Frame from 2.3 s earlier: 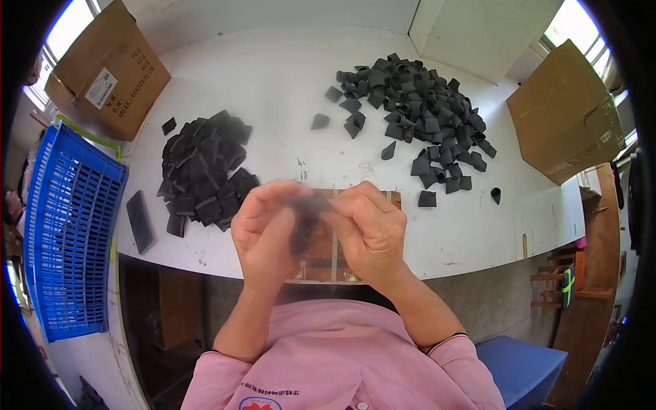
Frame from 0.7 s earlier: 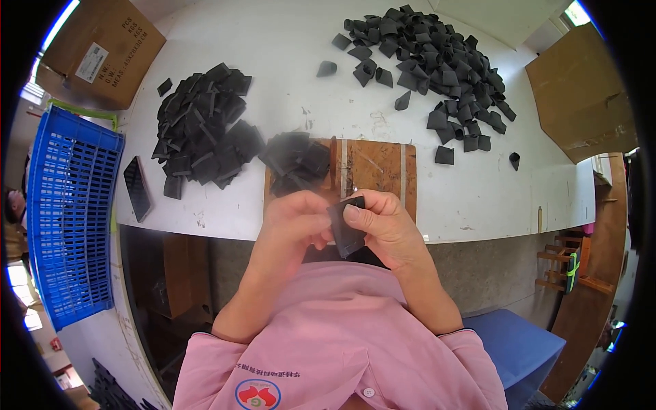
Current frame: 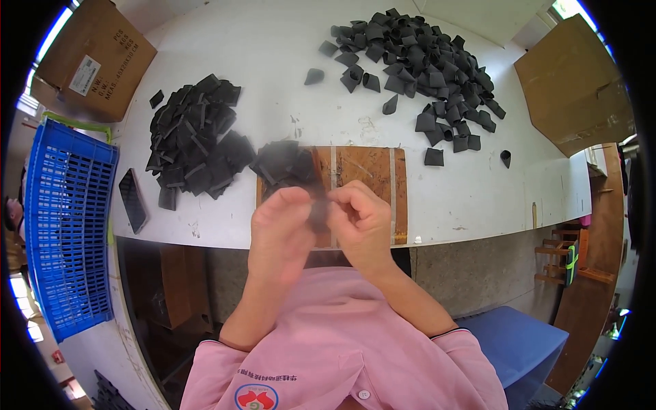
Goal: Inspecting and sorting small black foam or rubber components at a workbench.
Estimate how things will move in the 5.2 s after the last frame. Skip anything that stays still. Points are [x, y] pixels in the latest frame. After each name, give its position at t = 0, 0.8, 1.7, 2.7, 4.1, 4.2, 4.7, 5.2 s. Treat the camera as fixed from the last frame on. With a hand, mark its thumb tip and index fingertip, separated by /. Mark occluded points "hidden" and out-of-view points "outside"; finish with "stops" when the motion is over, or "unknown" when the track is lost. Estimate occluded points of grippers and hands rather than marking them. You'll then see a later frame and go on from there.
small black fabric sleeve: [319, 212] [314, 172] [296, 170] hidden hidden hidden hidden hidden
small black fabric sleeve: hidden hidden hidden hidden [292, 152] [280, 145] [320, 205] [321, 215]
left hand: [303, 207]/[301, 198] [289, 166]/[298, 143] [251, 169]/[264, 166] [279, 155]/[277, 140] [281, 164]/[281, 159] [270, 154]/[270, 148] [286, 209]/[290, 199] [319, 221]/[316, 223]
right hand: [325, 207]/[331, 202] [321, 145]/[322, 173] [317, 174]/[327, 161] [392, 120]/[370, 131] [322, 230]/[324, 231] [323, 229]/[325, 231] [325, 220]/[332, 218] [323, 228]/[331, 212]

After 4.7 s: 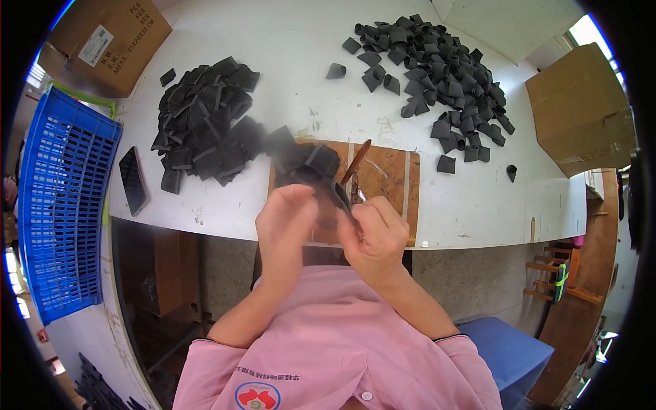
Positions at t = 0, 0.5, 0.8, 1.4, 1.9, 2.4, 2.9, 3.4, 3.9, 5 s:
small black fabric sleeve: [341, 202] [342, 211] [338, 199] [350, 184] [358, 165] [362, 159] [338, 149] [337, 143] hidden hidden
small black fabric sleeve: hidden hidden hidden hidden hidden hidden hidden hidden [324, 164] [359, 217]
left hand: [307, 203]/[311, 192] [338, 217]/[335, 219] [326, 195]/[320, 181] [304, 169]/[340, 141] [347, 158]/[339, 116] [352, 151]/[356, 147] [295, 140]/[308, 133] [320, 151]/[320, 150] [314, 160]/[315, 153] [341, 216]/[339, 215]
right hand: [344, 217]/[353, 216] [343, 225]/[353, 210] [347, 196]/[350, 189] [379, 133]/[372, 171] [374, 175]/[392, 141] [353, 169]/[364, 164] [353, 170]/[360, 153] [370, 157]/[375, 153] [365, 203]/[353, 213] [357, 200]/[347, 194]

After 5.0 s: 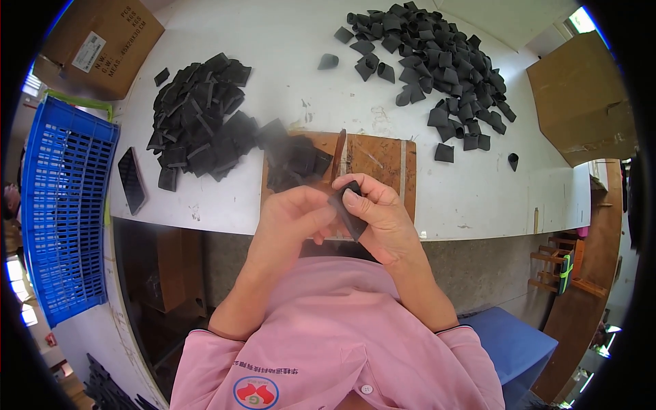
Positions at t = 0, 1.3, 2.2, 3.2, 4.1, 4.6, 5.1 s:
small black fabric sleeve: [350, 209] [339, 187] [311, 138] [311, 143] [323, 147] hidden hidden
small black fabric sleeve: hidden hidden hidden hidden hidden [302, 159] [328, 202]
left hand: [330, 208]/[329, 207] [312, 176]/[314, 166] [269, 130]/[285, 123] [270, 149]/[272, 157] [319, 148]/[315, 135] [302, 179]/[301, 159] [303, 222]/[312, 214]
right hand: [347, 191]/[338, 185] [353, 175]/[353, 195] [327, 159]/[349, 124] [336, 146]/[340, 122] [334, 161]/[343, 149] [389, 125]/[374, 128] [330, 198]/[321, 204]

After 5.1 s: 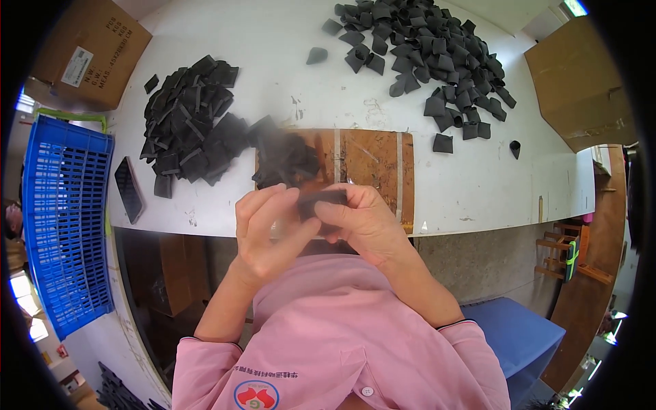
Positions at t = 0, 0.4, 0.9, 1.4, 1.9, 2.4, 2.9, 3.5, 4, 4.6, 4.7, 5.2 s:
small black fabric sleeve: [322, 203] [335, 211] [321, 206] [315, 193] [322, 203] [319, 200] [316, 191] [319, 191] [319, 190] [318, 205] [316, 204] [318, 150]
left hand: [298, 224]/[305, 216] [314, 220]/[313, 211] [315, 216]/[313, 211] [310, 206]/[308, 200] [315, 206]/[314, 209] [309, 206]/[308, 209] [308, 198]/[304, 196] [312, 198]/[312, 196] [314, 201]/[315, 201] [294, 208]/[294, 194] [288, 202]/[291, 193] [289, 158]/[299, 121]
right hand: [322, 199]/[314, 205] [342, 219]/[342, 204] [331, 218]/[334, 200] [326, 207]/[325, 195] [330, 197]/[336, 198] [326, 209]/[329, 197] [322, 202]/[326, 188] [328, 192]/[332, 190] [322, 207]/[329, 196] [331, 197]/[332, 211] [332, 193]/[336, 215] [333, 124]/[338, 155]

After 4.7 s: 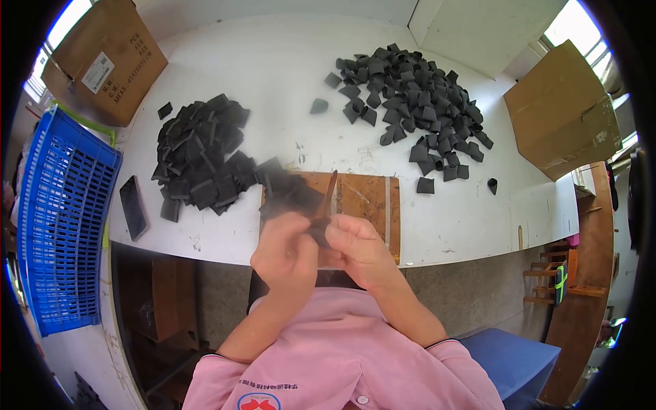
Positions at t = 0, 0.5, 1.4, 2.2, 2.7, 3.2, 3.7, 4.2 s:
small black fabric sleeve: [320, 233] [327, 186] [346, 191] [328, 155] hidden hidden hidden hidden
small black fabric sleeve: hidden hidden hidden hidden [293, 187] [321, 250] [329, 240] [311, 230]
left hand: [295, 230]/[300, 222] [305, 190]/[313, 163] [325, 185]/[332, 173] [300, 183]/[298, 160] [295, 202]/[297, 195] [306, 227]/[307, 224] [317, 244]/[317, 243] [300, 227]/[297, 222]
right hand: [333, 224]/[335, 242] [340, 167]/[341, 191] [330, 207]/[349, 174] [363, 154]/[364, 159] [351, 215]/[342, 224] [327, 232]/[324, 238] [335, 225]/[328, 233] [322, 231]/[325, 227]

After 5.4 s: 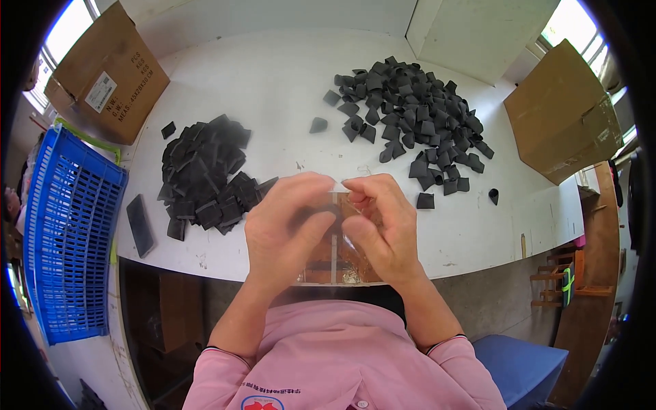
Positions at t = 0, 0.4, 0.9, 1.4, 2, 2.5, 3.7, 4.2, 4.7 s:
small black fabric sleeve: [320, 216] [303, 204] [349, 175] hidden hidden hidden hidden hidden hidden
small black fabric sleeve: [308, 221] [308, 221] [308, 221] [308, 216] [319, 249] [324, 243] [303, 204] [326, 207] [320, 216]
left hand: [310, 204]/[312, 178] [272, 202]/[281, 199] [297, 213]/[295, 203] [303, 231]/[305, 229] [313, 245]/[311, 243] [309, 242]/[310, 228] [270, 197]/[283, 197] [313, 210]/[310, 201] [312, 219]/[311, 216]
right hand: [331, 221]/[346, 190] [325, 219]/[332, 204] [367, 178]/[364, 185] [346, 245]/[344, 244] [328, 250]/[330, 245] [336, 234]/[335, 241] [320, 217]/[331, 202] [327, 218]/[334, 208] [322, 219]/[330, 213]

